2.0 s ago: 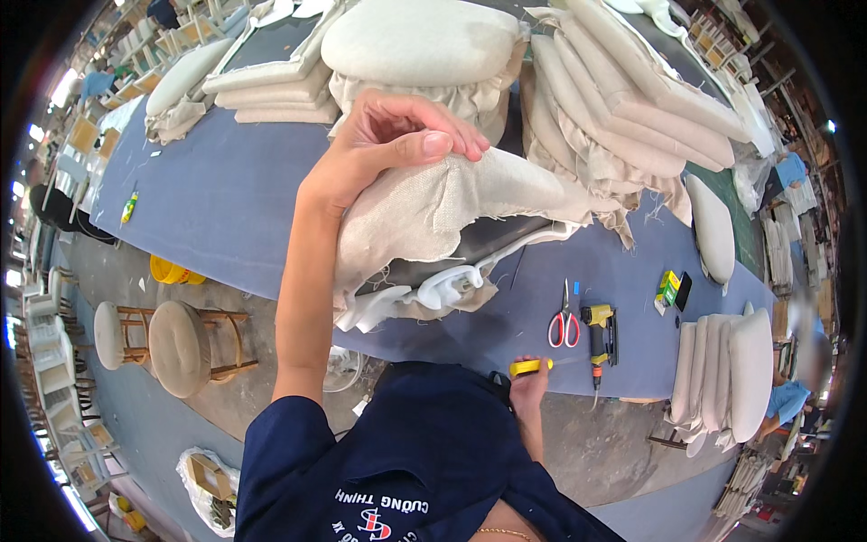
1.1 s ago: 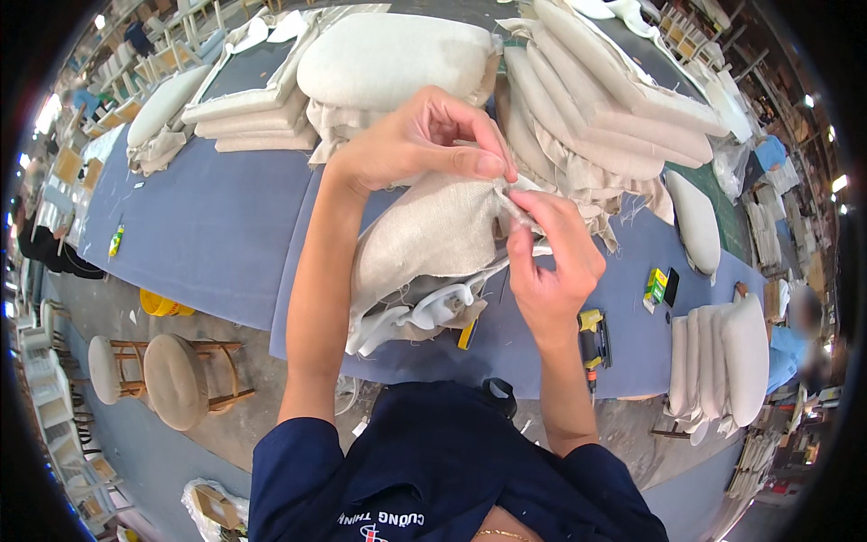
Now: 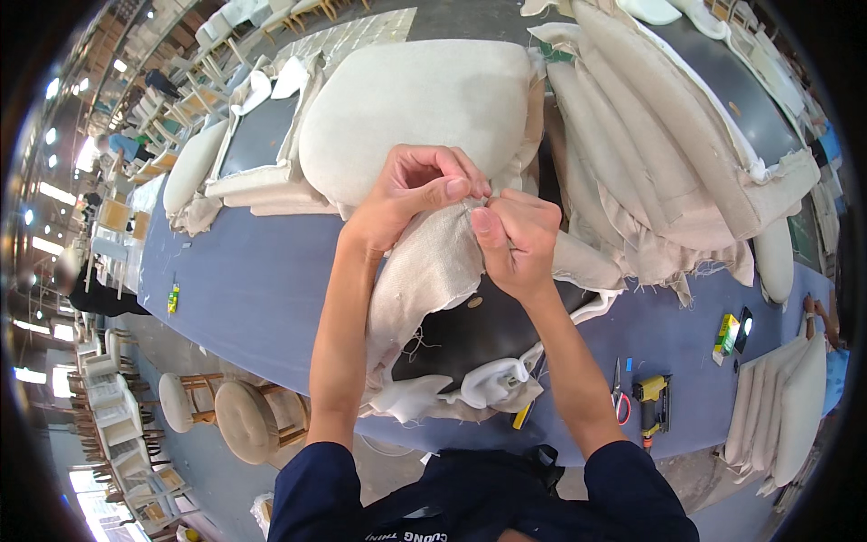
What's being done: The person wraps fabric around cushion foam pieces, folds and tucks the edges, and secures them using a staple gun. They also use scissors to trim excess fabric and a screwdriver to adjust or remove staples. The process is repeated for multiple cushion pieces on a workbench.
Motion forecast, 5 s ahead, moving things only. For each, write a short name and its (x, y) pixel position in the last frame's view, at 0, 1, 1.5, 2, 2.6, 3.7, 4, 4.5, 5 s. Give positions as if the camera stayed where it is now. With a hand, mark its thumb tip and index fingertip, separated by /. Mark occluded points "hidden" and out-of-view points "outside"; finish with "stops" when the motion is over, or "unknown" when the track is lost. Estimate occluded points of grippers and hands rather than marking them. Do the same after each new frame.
beige fabric-covered seat cushion: (467, 305) (505, 523) (531, 530) (561, 526) (571, 465) (510, 539) (495, 541) outside (452, 541)
small blue chalk piece: (630, 363) (630, 363) (630, 363) (630, 363) hidden (669, 453) outside outside (619, 422)
left hand: (464, 189)/(461, 197) outside/(525, 525) outside/(548, 515) outside/(554, 518) outside/(497, 496) outside/(548, 535) outside outside outside/(428, 525)
right hand: (465, 213)/(495, 239) outside/(520, 538) (525, 541)/outside outside (630, 361)/(637, 346) (675, 456)/(675, 437) outside outside (621, 405)/(615, 401)

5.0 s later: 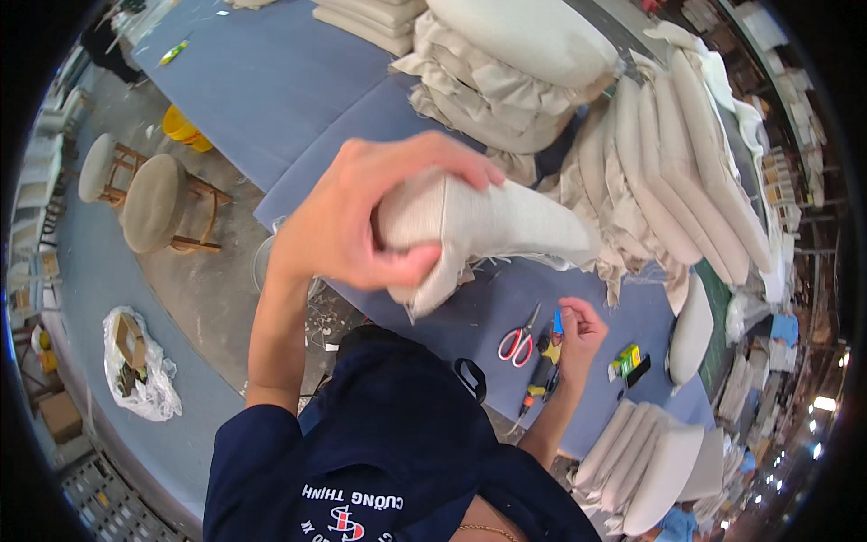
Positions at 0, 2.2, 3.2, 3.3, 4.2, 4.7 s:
beige fabric-covered seat cushion: (474, 237) (600, 227) (542, 188) (561, 199) (505, 189) (498, 175)
small blue chalk piece: (558, 321) hidden (548, 304) stops
yellow pneumatic staple gun: (546, 366) (576, 298) (551, 367) stops
left hand: (438, 249)/(480, 180) (543, 196)/(602, 160) (470, 159)/(506, 96) (488, 159)/(537, 112) (431, 151)/(425, 107) (460, 168)/(454, 116)
right hand: (565, 308)/(560, 302) (574, 310)/(597, 269) (530, 330)/(540, 323) (532, 308)/(542, 297) (446, 264)/(448, 256) (385, 246)/(397, 239)

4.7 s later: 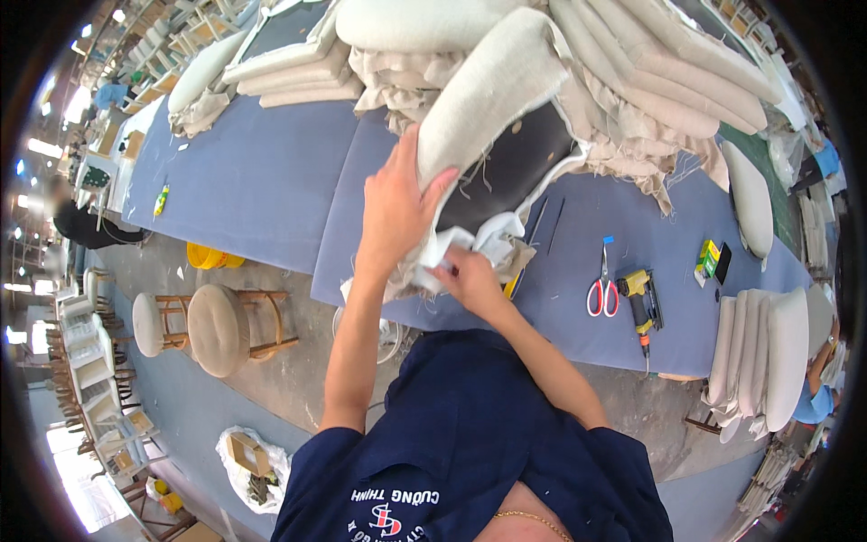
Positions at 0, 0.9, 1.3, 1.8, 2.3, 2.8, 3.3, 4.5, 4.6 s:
beige fabric-covered seat cushion: (488, 156) (427, 240) (427, 240) (427, 240) (427, 240) (427, 240) (427, 240) (522, 173) (495, 165)
wad of white fiber stuffing: (436, 268) (457, 98) (492, 51) (552, 57) (537, 26) (522, 37) (646, 75) hidden hidden
left hand: (453, 169)/(420, 128) (445, 167)/(409, 102) (478, 50)/(496, 42) (514, 57)/(523, 85) (498, 133)/(496, 125) (518, 202)/(515, 182) (486, 107)/(477, 114) (406, 105)/(410, 132) (344, 100)/(357, 117)
right hand: (433, 270)/(442, 258) (484, 101)/(474, 84) (497, 48)/(510, 57) (594, 21)/(582, 52) (532, 21)/(519, 32) (519, 37)/(503, 38) (632, 65)/(632, 50) (560, 201)/(568, 197) (592, 234)/(594, 234)

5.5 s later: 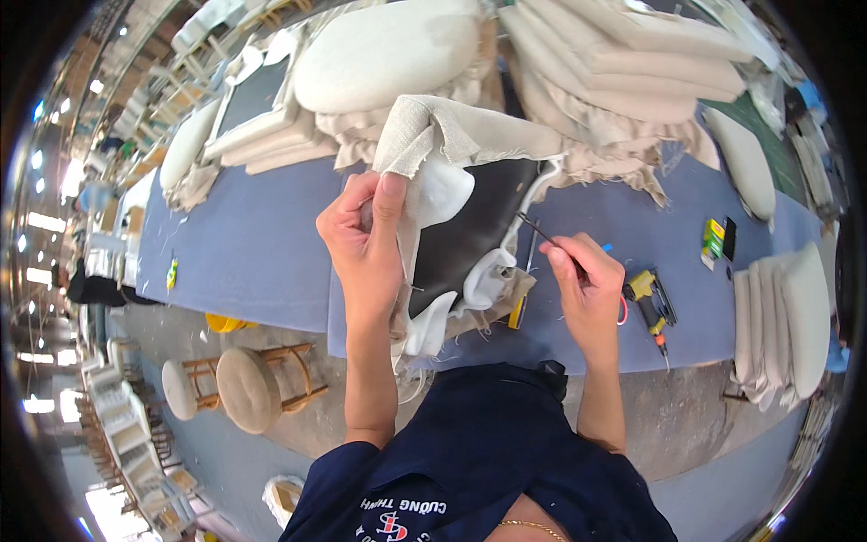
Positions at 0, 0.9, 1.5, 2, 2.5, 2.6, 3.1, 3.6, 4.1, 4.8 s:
beige fabric-covered seat cushion: (454, 210) (484, 238) (503, 245) (548, 314) (558, 317) (558, 315) (553, 307) (557, 311) (557, 311) (541, 311)
thin dark metal rod: (545, 236) (518, 268) (563, 333) (613, 386) hidden hidden hidden hidden hidden hidden
left hand: (393, 175)/(402, 188) (486, 229)/(477, 246) (536, 293)/(522, 296) (609, 339)/(652, 296) (623, 346)/(651, 309) (621, 345)/(648, 309) (616, 340)/(636, 307) (618, 336)/(645, 315) (609, 346)/(629, 311) (597, 334)/(616, 311)
right hand: (552, 250)/(549, 247) (516, 289)/(516, 281) (533, 305)/(536, 298) (589, 351)/(590, 356) (587, 373)/(587, 373) (584, 373)/(584, 373) (579, 378)/(580, 385) (578, 374)/(579, 378) (586, 388)/(594, 398) (572, 382)/(584, 397)

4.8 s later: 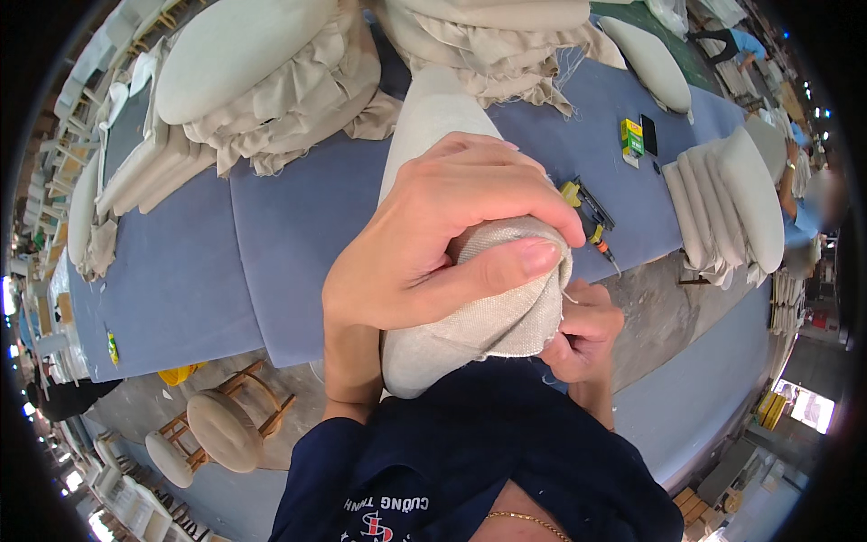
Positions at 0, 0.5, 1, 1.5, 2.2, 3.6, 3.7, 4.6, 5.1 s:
beige fabric-covered seat cushion: (461, 257) (453, 251) (458, 254) (470, 260) (478, 260) (380, 424) (380, 424) (380, 424) (293, 328)
wad of white fiber stuffing: hidden hidden hidden hidden hidden (282, 281) (288, 282) (218, 139) (160, 195)
thin dark metal rod: hidden hidden hidden hidden hidden (284, 229) (259, 227) (270, 35) (177, 129)
left hand: (539, 271)/(554, 233) (526, 274)/(559, 236) (549, 278)/(578, 246) (554, 284)/(586, 245) (515, 293)/(563, 237) (298, 292)/(236, 256) (306, 293)/(307, 268) (238, 365)/(241, 358) (335, 404)/(313, 379)
right hand: (525, 327)/(545, 338) (532, 324)/(543, 329) (556, 337)/(572, 338) (577, 336)/(594, 340) (526, 337)/(543, 338) (264, 291)/(282, 265) (259, 296)/(284, 270) (161, 150)/(202, 163) (128, 191)/(179, 205)

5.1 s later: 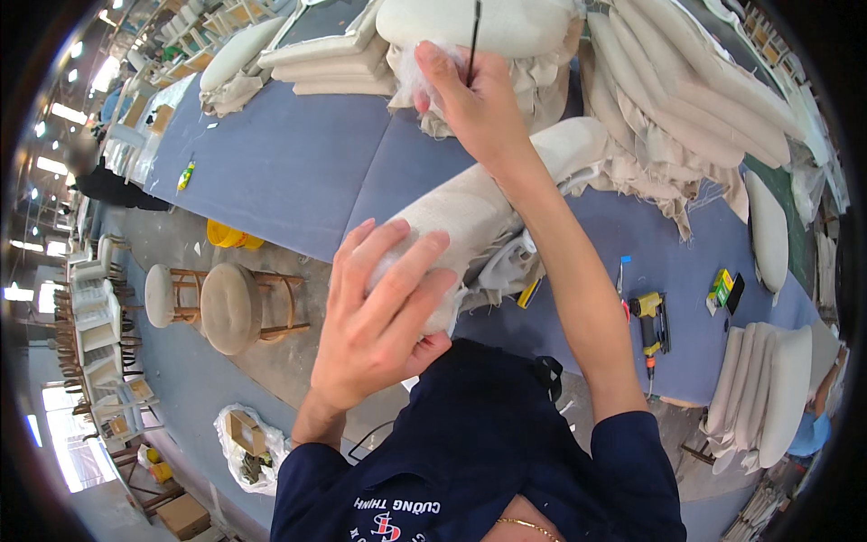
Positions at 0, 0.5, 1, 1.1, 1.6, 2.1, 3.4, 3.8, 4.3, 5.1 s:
beige fabric-covered seat cushion: (467, 230) (493, 273) (555, 255) (539, 252) (562, 245) (581, 254) (592, 310) (591, 314) (572, 321) (579, 324)
wad of white fiber stuffing: (424, 75) (575, 149) (484, 222) (478, 228) hidden hidden hidden hidden hidden hidden
thin dark metal rod: (473, 47) (666, 178) (540, 199) (530, 197) (536, 228) (540, 256) hidden hidden hidden hidden
left hand: (425, 319)/(441, 281) (423, 204)/(432, 194) (466, 210)/(480, 193) (451, 211)/(471, 196) (460, 209)/(478, 197) (485, 252)/(504, 248) (580, 394)/(598, 324) (589, 411)/(604, 347) (581, 427)/(596, 370) (614, 434)/(633, 357)
right hand: (410, 50)/(424, 93) (562, 136)/(543, 125) (480, 222)/(496, 207) (505, 233)/(518, 215) (551, 246)/(551, 231) (542, 268)/(542, 257) (596, 384)/(606, 378) (609, 406)/(621, 392) (616, 412)/(621, 389) (633, 427)/(643, 410)

